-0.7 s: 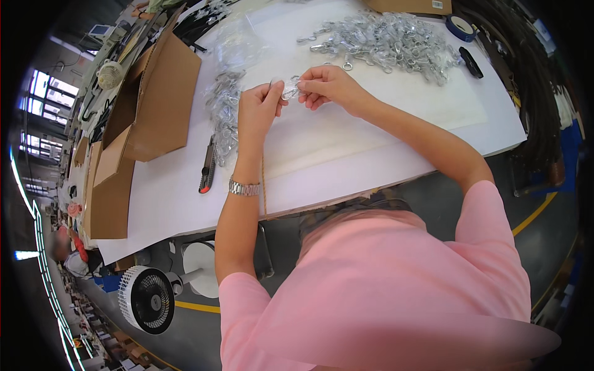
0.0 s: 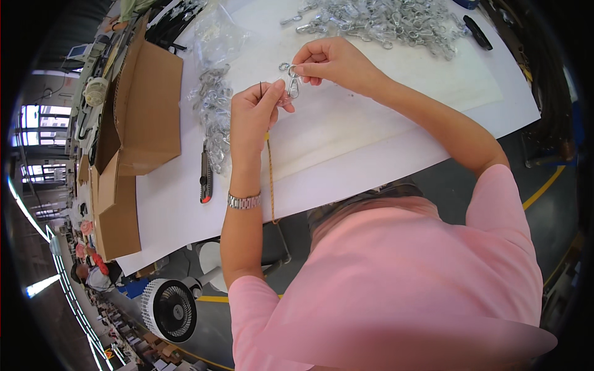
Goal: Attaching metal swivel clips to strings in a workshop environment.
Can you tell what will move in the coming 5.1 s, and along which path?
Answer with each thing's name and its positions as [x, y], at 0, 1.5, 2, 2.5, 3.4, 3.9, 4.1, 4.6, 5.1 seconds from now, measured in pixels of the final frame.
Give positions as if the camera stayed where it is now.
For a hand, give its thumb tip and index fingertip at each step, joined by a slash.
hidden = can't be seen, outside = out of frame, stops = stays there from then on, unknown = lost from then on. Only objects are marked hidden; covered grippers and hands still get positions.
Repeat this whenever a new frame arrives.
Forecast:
thin metal tool with yellow handle and orange cord: [268, 144] [292, 141] [273, 136] [279, 155] [274, 149] [264, 136] [273, 153] [261, 162] [244, 154]
silver swivel clip: [293, 84] [295, 80] [273, 82] [291, 71] [296, 90] [285, 87] [290, 86] hidden hidden
left hand: [282, 82]/[288, 91] [296, 82]/[308, 83] [272, 77]/[282, 77] [283, 76]/[286, 85] [285, 81]/[288, 83] [269, 88]/[283, 74] [292, 94]/[306, 81] [245, 77]/[257, 69] [186, 92]/[196, 85]
right hand: [297, 70]/[299, 72] [297, 67]/[284, 74] [311, 48]/[299, 60] [307, 56]/[296, 65] [292, 93]/[300, 103] [300, 88]/[307, 99] [299, 86]/[305, 96] [327, 29]/[312, 37] [230, 96]/[238, 83]

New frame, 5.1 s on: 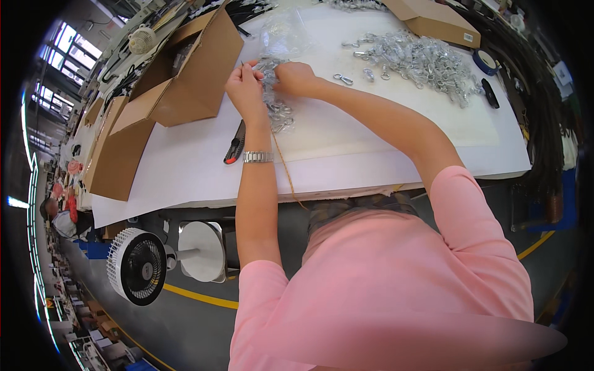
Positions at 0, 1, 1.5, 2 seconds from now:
thin metal tool with yellow handle and orange cord: [275, 139] [283, 141] [296, 135] [303, 146]
silver swivel clip in clear plastic: hidden [326, 95] [330, 91] [345, 95]
left hand: [248, 65]/[258, 63] [317, 79]/[321, 78] [326, 86]/[328, 88] [339, 93]/[340, 99]
right hand: [275, 88]/[285, 81] [326, 88]/[320, 97] [335, 98]/[335, 101] [351, 93]/[353, 96]

